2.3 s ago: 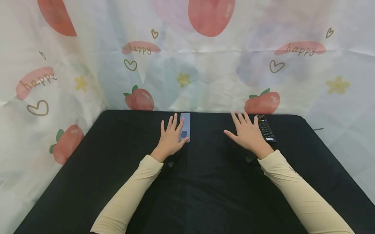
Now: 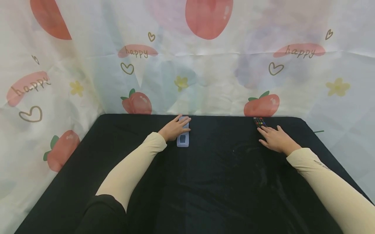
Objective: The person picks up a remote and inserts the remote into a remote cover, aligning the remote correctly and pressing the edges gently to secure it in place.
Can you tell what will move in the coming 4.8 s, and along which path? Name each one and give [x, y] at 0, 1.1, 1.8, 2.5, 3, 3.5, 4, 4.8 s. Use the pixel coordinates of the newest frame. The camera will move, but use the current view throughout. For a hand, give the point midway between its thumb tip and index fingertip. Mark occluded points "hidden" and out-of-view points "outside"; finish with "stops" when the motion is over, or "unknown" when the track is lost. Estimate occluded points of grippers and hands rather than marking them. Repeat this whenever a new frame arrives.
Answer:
black remote control: [262, 127] [260, 130] [257, 132] [255, 128] [251, 135] [247, 135] [240, 135] [227, 135]
translucent pale blue remote cover: [183, 132] [189, 149] [187, 149] [188, 150] [188, 150] [188, 150] [188, 150] [190, 147]
left hand: [191, 131] [195, 147] [191, 147] [191, 151] [191, 151] [191, 151] [191, 151] [194, 145]
right hand: [265, 135] [268, 133] [267, 132] [269, 130] [268, 133] [259, 135] [252, 133] [238, 132]

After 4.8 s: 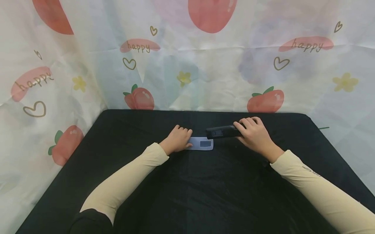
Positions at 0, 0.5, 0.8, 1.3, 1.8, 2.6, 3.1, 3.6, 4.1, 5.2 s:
black remote control: [230, 131] [226, 133] [226, 133] [236, 121] [236, 114] [234, 121] [235, 120] [234, 125] [228, 137] [225, 141]
translucent pale blue remote cover: [193, 143] [193, 143] [194, 142] [195, 133] [197, 126] [195, 130] [197, 131] [196, 136] [194, 144] [193, 146]
left hand: [196, 141] [203, 144] [208, 143] [207, 132] [209, 124] [211, 125] [216, 133] [212, 137] [209, 147] [207, 138]
right hand: [241, 129] [240, 129] [239, 130] [249, 118] [249, 110] [243, 121] [248, 119] [246, 123] [240, 136] [236, 143]

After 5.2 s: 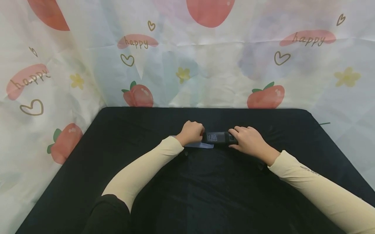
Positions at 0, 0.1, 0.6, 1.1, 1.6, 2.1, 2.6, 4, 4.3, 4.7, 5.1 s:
black remote control: [224, 138] [224, 138] [223, 140] [222, 140] [222, 129] [223, 130] [224, 131] [226, 128] [224, 132] [225, 130] [229, 123]
translucent pale blue remote cover: [193, 143] [193, 143] [192, 143] [188, 136] [184, 124] [183, 124] [185, 126] [188, 127] [187, 131] stops
left hand: [207, 136] [207, 135] [208, 134] [208, 133] [208, 125] [209, 126] [212, 128] [210, 126] [211, 130] [207, 129] [206, 127]
right hand: [236, 140] [236, 140] [235, 140] [232, 142] [233, 131] [235, 132] [235, 130] [237, 126] [233, 129] [236, 126] [241, 118]

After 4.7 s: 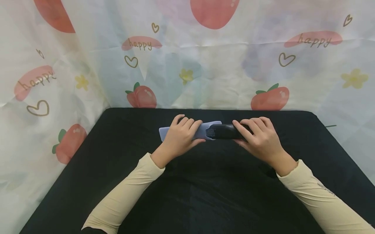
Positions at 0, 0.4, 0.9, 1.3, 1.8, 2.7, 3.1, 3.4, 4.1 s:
black remote control: [229, 132] [232, 125] [227, 130] [226, 130] [222, 133] [223, 128] [222, 131] [221, 131] [219, 128]
left hand: [210, 131] [209, 129] [210, 134] [211, 134] [215, 132] [211, 130] [212, 132] [212, 132] [204, 120]
right hand: [240, 128] [244, 120] [238, 125] [237, 126] [234, 130] [238, 124] [240, 127] [238, 128] [237, 129]

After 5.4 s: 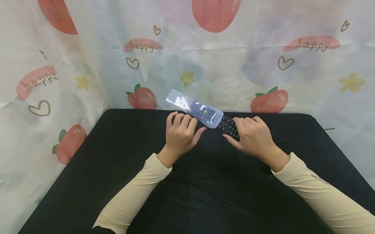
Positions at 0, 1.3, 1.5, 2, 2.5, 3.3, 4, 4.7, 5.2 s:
black remote control: [218, 121] [215, 127] [216, 125] [216, 135] [216, 142] [220, 137] [214, 143] [208, 128] [207, 112]
translucent pale blue remote cover: [194, 109] [196, 115] [196, 116] [192, 131] [193, 142] [196, 135] [191, 141] [186, 122] [194, 98]
left hand: [205, 123] [209, 129] [210, 130] [213, 125] [219, 134] [210, 130] [215, 134] [207, 115] [203, 114]
right hand: [237, 128] [230, 137] [233, 133] [234, 135] [233, 141] [235, 136] [230, 142] [223, 130] [226, 123]

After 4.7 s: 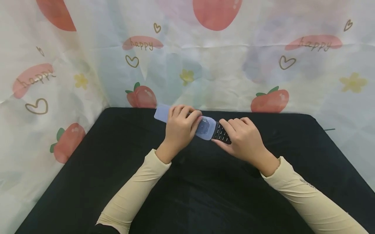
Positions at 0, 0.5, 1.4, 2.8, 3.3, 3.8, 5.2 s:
black remote control: [208, 128] [208, 112] [210, 116] [216, 137] [212, 130] [210, 117] [209, 115]
translucent pale blue remote cover: [186, 122] [194, 97] [200, 105] [196, 138] [193, 127] [192, 108] [195, 107]
left hand: [207, 115] [203, 114] [210, 126] [215, 137] [213, 126] [215, 129] [218, 131]
right hand: [224, 130] [226, 123] [227, 126] [235, 133] [235, 136] [232, 125] [231, 122]

